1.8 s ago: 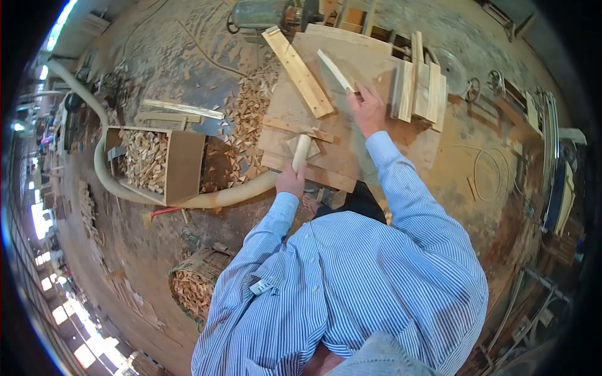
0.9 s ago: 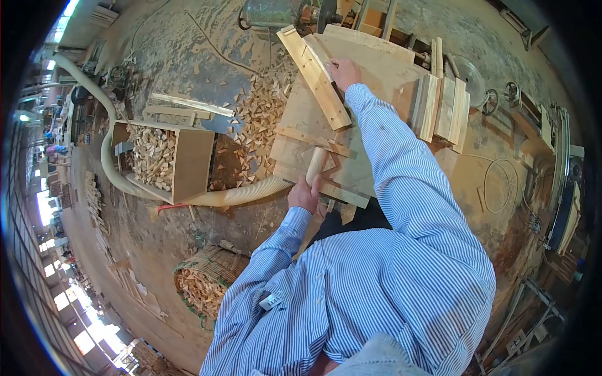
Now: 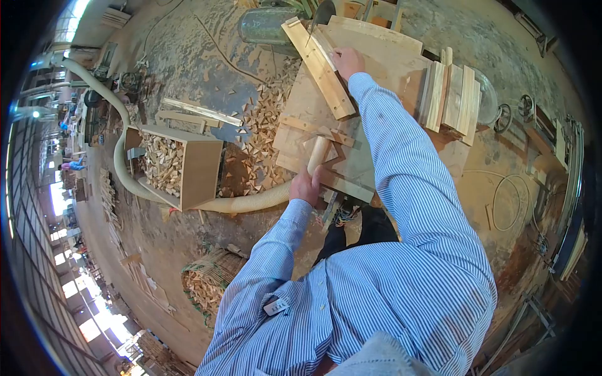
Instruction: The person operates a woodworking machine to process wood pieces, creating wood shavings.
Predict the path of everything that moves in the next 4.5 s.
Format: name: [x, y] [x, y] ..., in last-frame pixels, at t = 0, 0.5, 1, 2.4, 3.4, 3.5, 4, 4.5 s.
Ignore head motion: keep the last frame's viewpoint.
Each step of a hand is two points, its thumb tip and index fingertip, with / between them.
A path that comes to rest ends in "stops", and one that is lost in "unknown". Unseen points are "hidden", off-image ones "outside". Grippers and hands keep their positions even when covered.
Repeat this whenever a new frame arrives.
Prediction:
plywood sliding saw table with handle and angled fence: [361, 109] [357, 113] [347, 130] [361, 109] [352, 127] [353, 123] [361, 105] [356, 115]
pale wood strip: [325, 49] [334, 47] [314, 61] [334, 44] [310, 53] [311, 50] [320, 38] [328, 49]
left hand: [320, 168]/[309, 172] [317, 175]/[306, 179] [309, 192]/[300, 198] [319, 170]/[308, 175] [314, 188]/[302, 194] [315, 185]/[303, 192] [320, 166]/[309, 171] [317, 177]/[305, 183]
right hand: [332, 53]/[333, 52] [339, 63]/[345, 58] [318, 74]/[324, 69] [340, 57]/[344, 50] [315, 57]/[319, 56] [317, 55]/[320, 54] [322, 41]/[326, 39] [325, 52]/[332, 47]

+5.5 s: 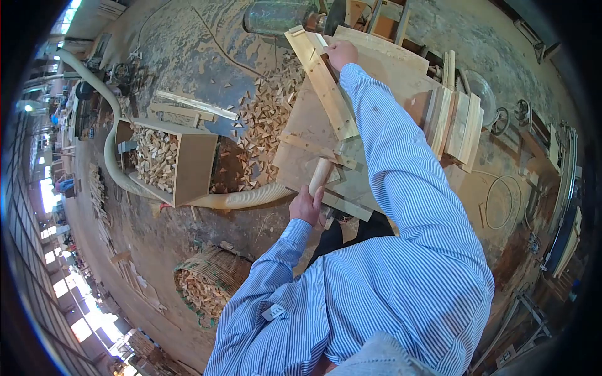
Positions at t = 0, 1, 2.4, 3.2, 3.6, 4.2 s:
plywood sliding saw table with handle and angled fence: [364, 129] [364, 105] [356, 151] [372, 158] [371, 157] [366, 155]
pale wood strip: [323, 41] [337, 38] hidden hidden hidden hidden
grayish-brown wood strip: [458, 125] [458, 125] hidden [463, 168] [458, 192] [381, 140]
left hand: [322, 188]/[309, 194] [330, 169]/[317, 173] [317, 207]/[311, 205] [314, 209]/[303, 210] stops
right hand: [325, 49]/[328, 51] [330, 46]/[340, 42] [344, 211]/[350, 194] [430, 184]/[455, 164] [432, 204]/[449, 191] [385, 162]/[392, 145]

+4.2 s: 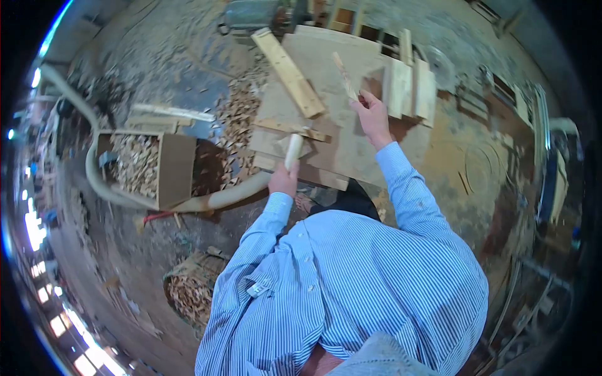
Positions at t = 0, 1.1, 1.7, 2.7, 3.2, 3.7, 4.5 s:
plywood sliding saw table with handle and angled fence: [337, 107] [327, 102] [338, 79] [329, 90] [328, 92] [334, 75] [332, 81]
grayish-brown wood strip: [345, 77] [292, 52] [298, 32] [298, 47] [289, 41] [295, 29] [305, 42]
left hand: [296, 162]/[286, 169] [297, 159]/[286, 168] [304, 128]/[293, 138] [300, 145]/[288, 153] [300, 147]/[288, 157] [305, 126]/[294, 137] [302, 135]/[291, 145]
right hand: [352, 98]/[356, 90] [298, 58]/[300, 54] [305, 36]/[307, 34] [305, 50]/[307, 47] [296, 42]/[296, 41] [302, 26]/[302, 28] [308, 43]/[311, 42]

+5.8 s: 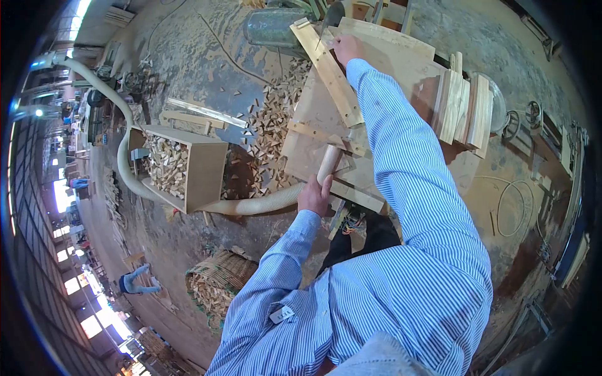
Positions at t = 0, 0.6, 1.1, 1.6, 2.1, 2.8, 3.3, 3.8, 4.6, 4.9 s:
plywood sliding saw table with handle and angled fence: [371, 116] [365, 126] [356, 149] [355, 148] [366, 124] [364, 127] [358, 156] [351, 163] [351, 177] [357, 191]
grayish-brown wood strip: [328, 39] [327, 57] [319, 66] [316, 57] [324, 41] [334, 55] hidden hidden hidden hidden
left hand: [330, 177]/[318, 184] [325, 190]/[314, 195] [319, 209]/[308, 214] [318, 207]/[308, 213] [327, 185]/[315, 193] [325, 190]/[314, 197] [320, 216]/[310, 217] [309, 225]/[305, 224] [305, 239]/[298, 234] [301, 258]/[291, 256]
right hand: [331, 41]/[334, 41] [328, 63]/[332, 54] [323, 69]/[328, 74] [319, 58]/[323, 61] [327, 40]/[330, 42] [331, 53]/[338, 61] [317, 77]/[325, 77] [193, 201]/[176, 179] [354, 245]/[355, 227] [357, 247]/[358, 229]

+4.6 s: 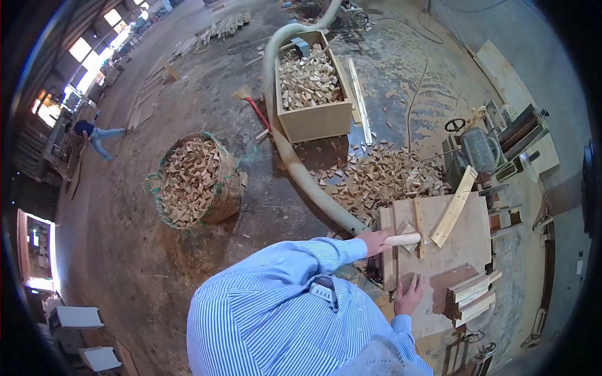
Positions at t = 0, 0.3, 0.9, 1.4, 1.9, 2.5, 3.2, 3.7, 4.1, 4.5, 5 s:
plywood sliding saw table with handle and angled fence: [444, 252] [446, 260] [445, 266] [444, 266] [440, 263] [437, 258] [437, 258] [437, 258] [449, 267] [448, 271] [450, 259]
wide tan wood strip: hidden hidden hidden hidden hidden hidden [478, 307] [478, 307] [478, 307] [482, 307] [472, 251]
left hand: [390, 248]/[383, 240] [368, 253]/[362, 244] [361, 251]/[361, 240] [363, 252]/[359, 241] [354, 256]/[355, 242] unknown

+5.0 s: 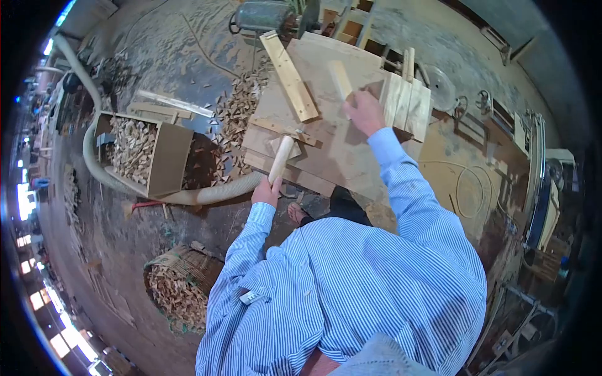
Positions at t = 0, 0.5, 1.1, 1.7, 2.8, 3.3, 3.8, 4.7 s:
plywood sliding saw table with handle and angled fence: [331, 115] [321, 110] [318, 108] [332, 82] [324, 96] [324, 94] [335, 77] [328, 92]
wide tan wood strip: [341, 82] [297, 62] [294, 54] [305, 36] [301, 50] [297, 43] [306, 31] [300, 46]
left hand: [279, 178]/[269, 182] [283, 169]/[271, 177] [284, 166]/[272, 174] [296, 136]/[283, 145] [288, 155]/[276, 163] [290, 152]/[276, 161] [297, 132]/[285, 139] [290, 153]/[277, 158]
right hand: [346, 103]/[354, 101] [297, 74]/[304, 69] [296, 64]/[302, 63] [307, 44]/[313, 41] [305, 57]/[310, 58] [300, 49]/[305, 50] [308, 34]/[312, 34] [306, 52]/[308, 54]

